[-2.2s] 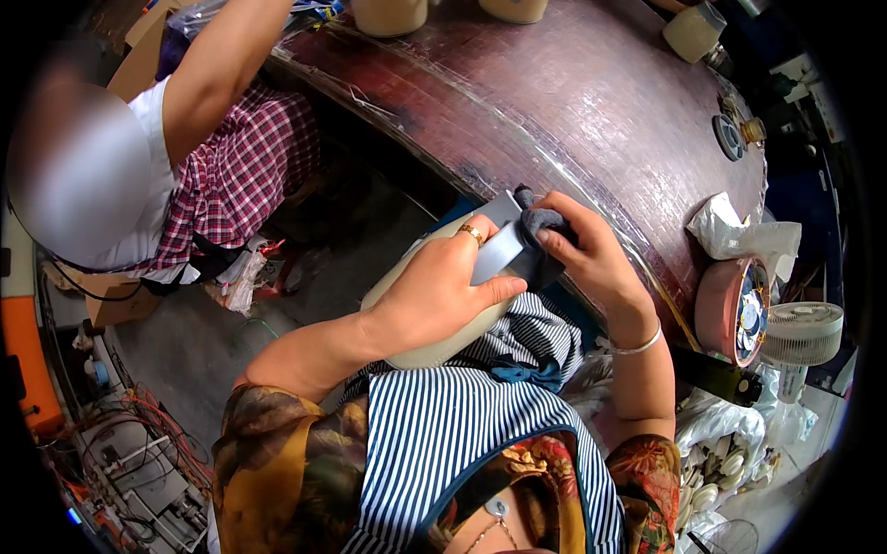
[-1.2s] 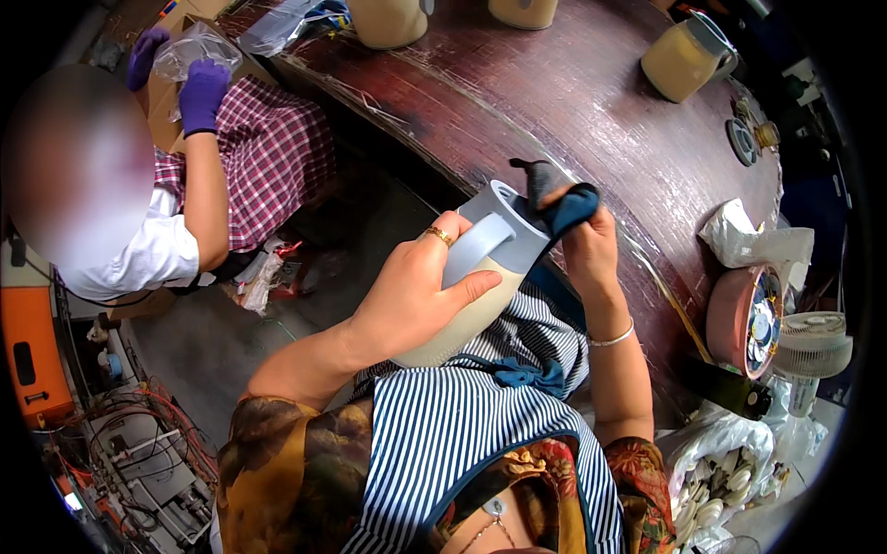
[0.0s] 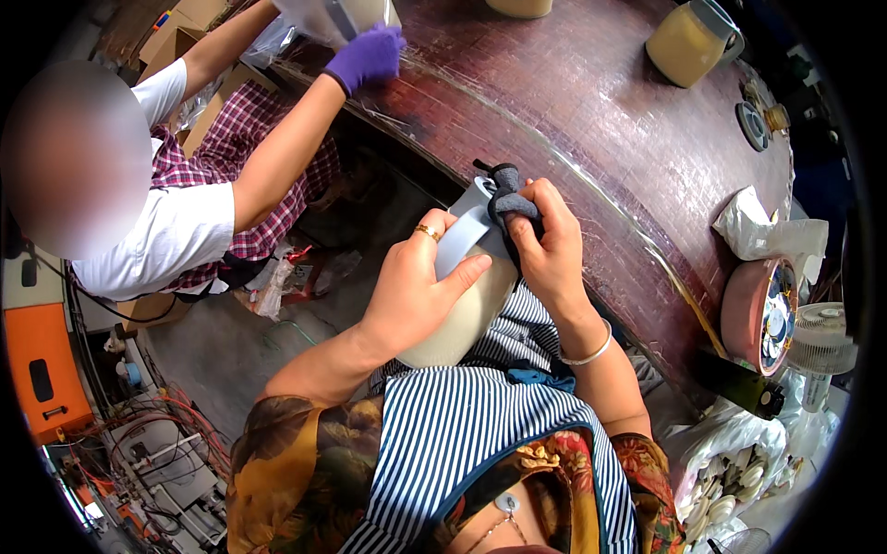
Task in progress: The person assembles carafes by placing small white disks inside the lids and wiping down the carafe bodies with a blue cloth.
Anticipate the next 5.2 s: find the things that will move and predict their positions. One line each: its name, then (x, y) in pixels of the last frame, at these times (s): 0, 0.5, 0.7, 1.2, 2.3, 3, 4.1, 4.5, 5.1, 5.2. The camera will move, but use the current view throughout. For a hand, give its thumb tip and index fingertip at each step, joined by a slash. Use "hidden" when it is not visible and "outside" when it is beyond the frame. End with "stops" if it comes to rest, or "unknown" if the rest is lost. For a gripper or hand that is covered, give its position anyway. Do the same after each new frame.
cream carafe with grey handle: (467, 281) (466, 282) (456, 278) (420, 280) (461, 299) (489, 295) (625, 177) (648, 179) (663, 189) (663, 189)
blue and grey cloth: (510, 205) (508, 211) (492, 192) (554, 228) (487, 255) (534, 251) (679, 207) (697, 216) stops
left hand: (485, 261)/(465, 240) (485, 267)/(463, 243) (464, 260)/(445, 240) (337, 283)/(337, 267) (404, 253)/(394, 234) (504, 277)/(480, 254) (578, 238)/(559, 210) (624, 263)/(620, 245) (602, 348)/(608, 327) (589, 354)/(595, 337)
right hand: (508, 220)/(514, 207) (504, 224)/(513, 213) (498, 191)/(499, 185) (606, 223)/(562, 212) (491, 298)/(510, 276) (536, 262)/(549, 243) (683, 244)/(696, 225) (762, 288)/(765, 278) (601, 328)/(623, 324) (587, 338)/(606, 332)

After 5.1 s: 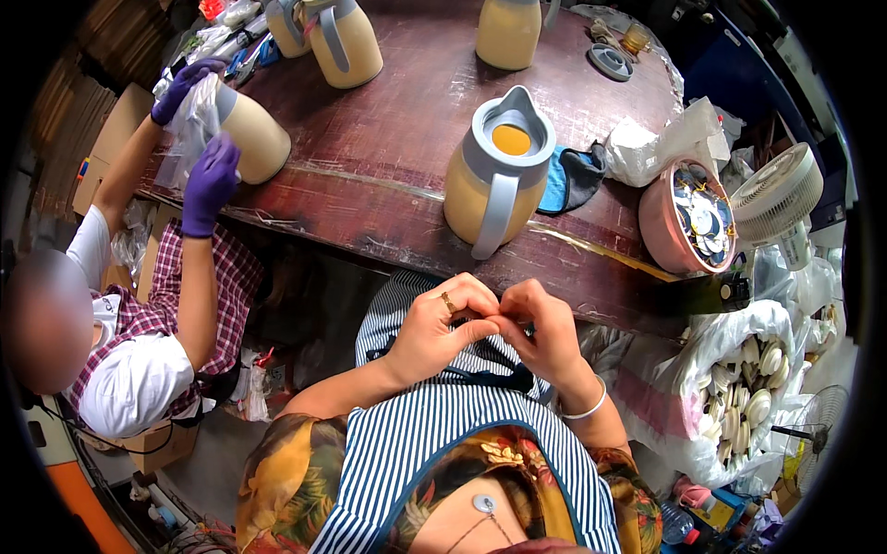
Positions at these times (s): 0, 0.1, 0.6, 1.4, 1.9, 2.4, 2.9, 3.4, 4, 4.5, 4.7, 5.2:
cream carafe with grey handle: (499, 176) (499, 176) (499, 176) (499, 176) (499, 176) (484, 211) (481, 227) (445, 247) (403, 180) (350, 286) (348, 278) (318, 135)
round dark tag with gold string: hidden hidden (495, 314) (496, 193) (488, 212) (481, 231) (473, 249) (437, 230) (451, 186) (381, 164) (357, 158) (308, 146)
cream carafe lid with grey lever: hidden hidden hidden hidden hidden (742, 360) (641, 253) (494, 259) (535, 145) (355, 275) (356, 275) (327, 90)
left hand: (496, 335)/(493, 315) (489, 345)/(488, 329) (460, 301)/(467, 300) (500, 206)/(504, 158) (447, 212)/(418, 168) (418, 207)/(398, 183) (495, 289)/(492, 266) (465, 276)/(441, 238) (492, 221)/(488, 202) (366, 273)/(377, 227) (369, 258)/(385, 215) (332, 159)/(301, 145)
right hand: (489, 319)/(505, 307) (482, 332)/(498, 320) (478, 334)/(479, 290) (507, 200)/(523, 153) (463, 183)/(487, 182) (730, 352)/(741, 363) (627, 284)/(666, 227) (508, 313)/(491, 198) (520, 99)/(518, 90) (423, 418)/(375, 363) (435, 428)/(383, 353) (409, 51)/(399, 28)

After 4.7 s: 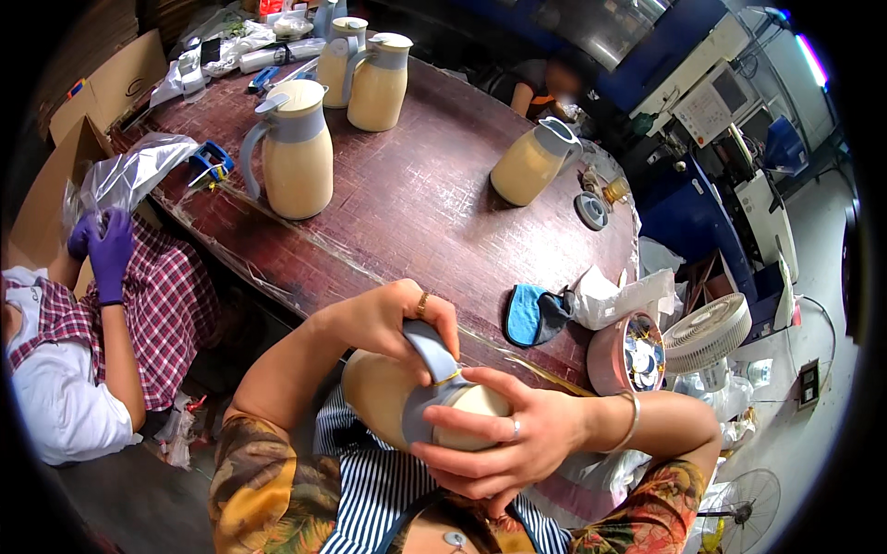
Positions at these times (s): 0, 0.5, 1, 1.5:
cream carafe with grey handle: (402, 395) (384, 239) (306, 193) (313, 203)
round dark tag with gold string: (417, 278) (363, 241) hidden hidden
cream carafe lid with grey lever: (474, 415) (420, 205) (301, 147) (308, 140)
cream carafe with grey handle: (534, 162) (534, 162) (513, 190) (472, 321)
left hand: (426, 381)/(448, 348) (379, 262)/(363, 241) (328, 265)/(277, 237) (300, 152)/(274, 141)
right hand: (492, 518)/(443, 465) (479, 185)/(474, 155) (540, 174)/(541, 163) (519, 375)/(513, 316)

